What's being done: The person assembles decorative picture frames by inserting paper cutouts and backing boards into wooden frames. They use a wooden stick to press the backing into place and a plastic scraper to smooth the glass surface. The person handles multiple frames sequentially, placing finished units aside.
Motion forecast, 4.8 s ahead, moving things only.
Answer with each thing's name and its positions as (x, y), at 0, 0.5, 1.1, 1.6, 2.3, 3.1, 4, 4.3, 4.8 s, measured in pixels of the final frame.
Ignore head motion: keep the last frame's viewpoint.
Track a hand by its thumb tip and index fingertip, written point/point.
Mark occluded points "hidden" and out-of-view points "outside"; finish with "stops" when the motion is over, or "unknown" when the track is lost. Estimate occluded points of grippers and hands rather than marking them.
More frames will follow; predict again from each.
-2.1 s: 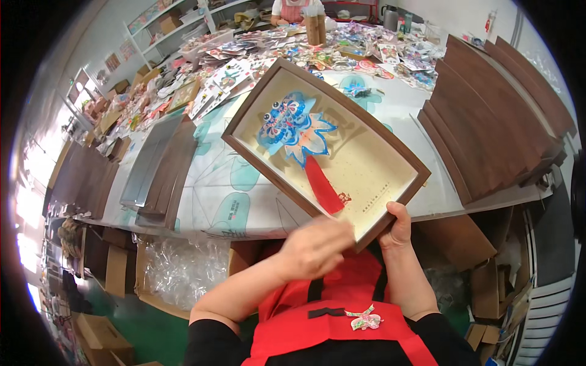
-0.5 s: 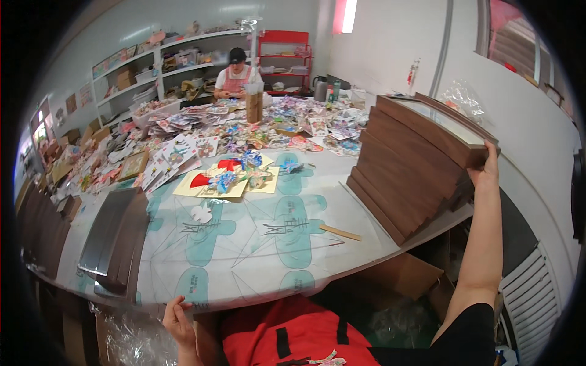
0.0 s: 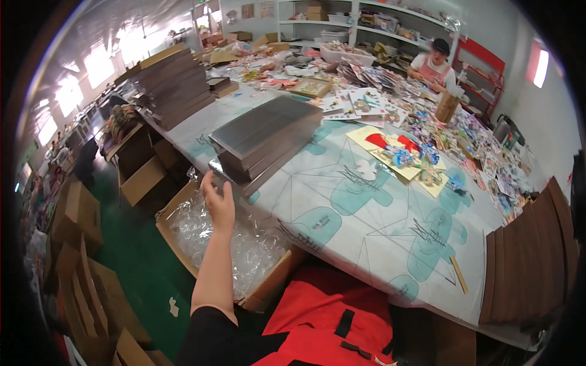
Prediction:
brown wooden shadow-box frame: (266, 128) (269, 128) (297, 142) (381, 214) (377, 231) (392, 230) stops
black backing board with stand: (264, 124) (264, 124) (295, 141) (382, 214) (378, 231) (393, 229) (388, 228) stops
long thin metal blade: (490, 267) (490, 267) (490, 267) (490, 267) (490, 267) (485, 265) (452, 233) (455, 239) (479, 259)
clear plastic wrap: (266, 126) (271, 127) (308, 142) (388, 214) (387, 231) (400, 228) (390, 226) stops
left hand: (229, 184)/(214, 171) (236, 152)/(236, 159) (260, 174)/(249, 158) (330, 228)/(330, 216) (311, 234)/(314, 231) (341, 234)/(345, 216) (349, 238)/(351, 224) stops

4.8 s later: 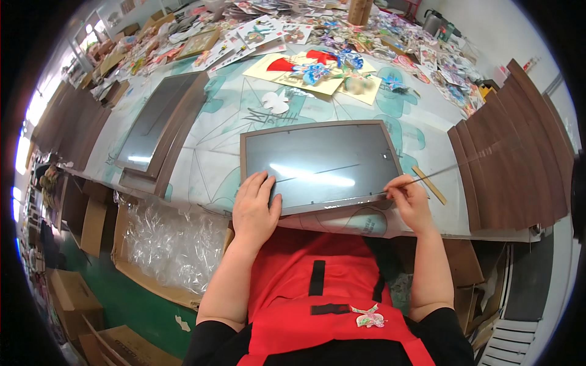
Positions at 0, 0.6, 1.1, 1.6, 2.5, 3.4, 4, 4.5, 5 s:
brown wooden shadow-box frame: (320, 166) (321, 164) (320, 162) (312, 161) (306, 156) (317, 165) (315, 176) (321, 131) (418, 105)
black backing board with stand: (320, 166) (321, 163) (320, 159) (313, 158) (306, 155) (317, 165) (315, 176) (339, 124) hidden
clear plastic wrap: (320, 166) (326, 164) (330, 162) (326, 159) (249, 146) (236, 212) (242, 242) (282, 178) (366, 134)
left hand: (277, 196)/(272, 179) (323, 192)/(319, 179) (334, 187)/(330, 180) (342, 177)/(339, 175) (164, 137)/(164, 142) (277, 214)/(270, 206) (269, 253)/(268, 247) (300, 197)/(305, 192) (346, 147)/(342, 145)
right hand: (391, 189)/(390, 188) (439, 197)/(442, 187) (355, 203)/(359, 183) (383, 171)/(388, 168) (380, 163)/(379, 148) (334, 193)/(332, 179) (329, 206)/(331, 183) (361, 209)/(381, 148) (431, 154)/(443, 137)

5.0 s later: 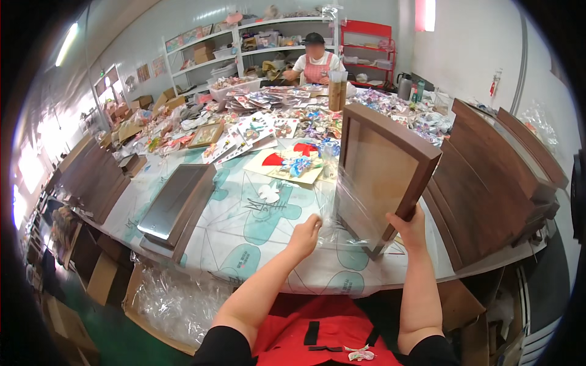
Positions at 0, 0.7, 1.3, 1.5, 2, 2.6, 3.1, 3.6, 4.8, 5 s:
brown wooden shadow-box frame: (382, 178) (382, 163) (303, 246) stops
flat bamboo stick: (400, 242) (400, 242) (400, 242) (400, 242) (400, 242) (409, 222) (310, 269) (308, 270) (258, 261) (250, 260)
clear plastic wrap: (337, 212) (188, 278) (202, 317) (207, 307) (187, 299) hidden hidden hidden hidden hidden
left hand: (323, 224)/(321, 223) (186, 308)/(181, 305) (227, 323)/(226, 318) (227, 319)/(225, 318) (166, 286)/(160, 277) (189, 284)/(189, 278) (287, 283)/(283, 263) (290, 283)/(285, 267) (240, 266)/(237, 253) (241, 266)/(237, 253)
right hand: (388, 216)/(398, 199) (388, 221)/(401, 198) (315, 276)/(308, 265) (302, 280)/(297, 269) (381, 251)/(381, 245) (418, 231)/(416, 231) (319, 266)/(324, 268) (318, 266)/(323, 269) (271, 265)/(262, 261) (266, 265)/(259, 263)

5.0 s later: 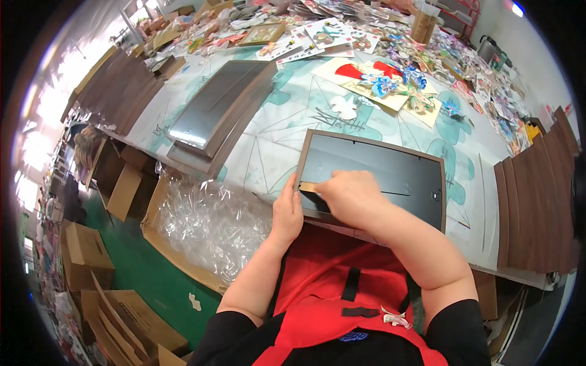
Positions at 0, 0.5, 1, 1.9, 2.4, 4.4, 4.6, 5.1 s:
brown wooden shadow-box frame: (372, 185) (374, 184) (374, 184) (371, 182) (371, 180) (392, 185) stops
black backing board with stand: (375, 183) (372, 184) (374, 184) (372, 181) (371, 179) (391, 185) stops
flat bamboo stick: (312, 188) (364, 158) (370, 155) (434, 164) (420, 219) (393, 132) (390, 129) (453, 166)
left hand: (296, 192)/(294, 174) (299, 195)/(295, 174) (298, 194)/(295, 172) (295, 194)/(290, 171) (405, 232)/(410, 212) (371, 191)/(360, 164) unknown
right hand: (333, 199)/(323, 195) (374, 175)/(370, 165) (379, 160)/(375, 154) (441, 180)/(437, 172) (429, 220)/(435, 225) (401, 149)/(394, 132) (397, 146)/(393, 130) (453, 176)/(452, 167)

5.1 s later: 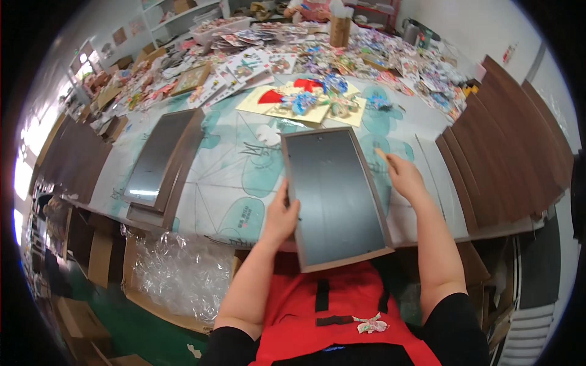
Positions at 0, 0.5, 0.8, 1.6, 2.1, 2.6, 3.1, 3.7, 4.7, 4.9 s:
brown wooden shadow-box frame: (333, 196) (328, 200) (331, 208) (325, 209) (322, 204) (321, 201) (323, 203) stops
black backing board with stand: (333, 196) (328, 200) (331, 207) (325, 209) (322, 203) (325, 202) (332, 203) (216, 184) (219, 200) (219, 200)
flat bamboo stick: (385, 157) (411, 203) stops
cream card with blue kite and red tassel: (286, 103) (286, 103) (286, 103) (286, 103) (286, 103) (286, 103) (286, 103) (286, 103) (280, 89) (252, 75)
left hand: (297, 202)/(284, 183) (291, 220)/(282, 201) (289, 213)/(275, 195) (313, 142)/(307, 139) (346, 256)/(351, 232) (348, 275)/(352, 267) (331, 215)/(323, 197) (189, 194)/(194, 181) (284, 98)/(275, 81) (235, 66)/(226, 37)
right hand: (388, 166)/(385, 158) (365, 204)/(371, 200) (371, 204)/(376, 201) (359, 164)/(362, 167) (361, 161)/(365, 162) (361, 160)/(364, 161) (369, 161)/(367, 165) (367, 163)/(365, 167) stops

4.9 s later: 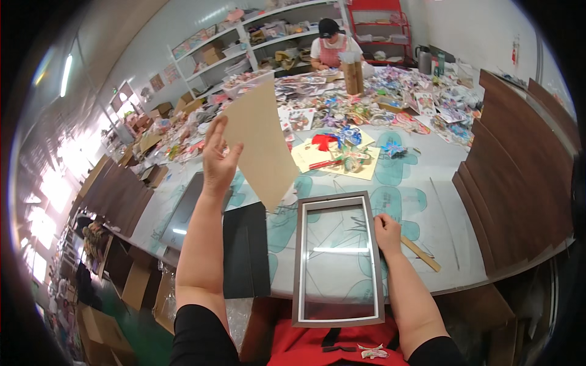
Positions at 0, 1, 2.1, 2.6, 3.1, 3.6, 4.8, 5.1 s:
cream card with blue kite and red tassel: (260, 145) (219, 279) (257, 244) (187, 281) (196, 304) (224, 316) (352, 254) (349, 254)
left hand: (239, 143)/(226, 118) (198, 219)/(216, 196) (244, 315)/(232, 304) (228, 308)/(181, 281) (191, 346)/(172, 317) (165, 317)/(178, 294) (236, 310)/(240, 302) (241, 309)/(245, 301)
right hand: (377, 217)/(376, 218) (273, 285)/(265, 282) (301, 265)/(294, 257) (249, 319)/(231, 308) (252, 287)/(251, 280) (269, 298)/(264, 295) (382, 232)/(380, 231) (379, 232)/(377, 232)

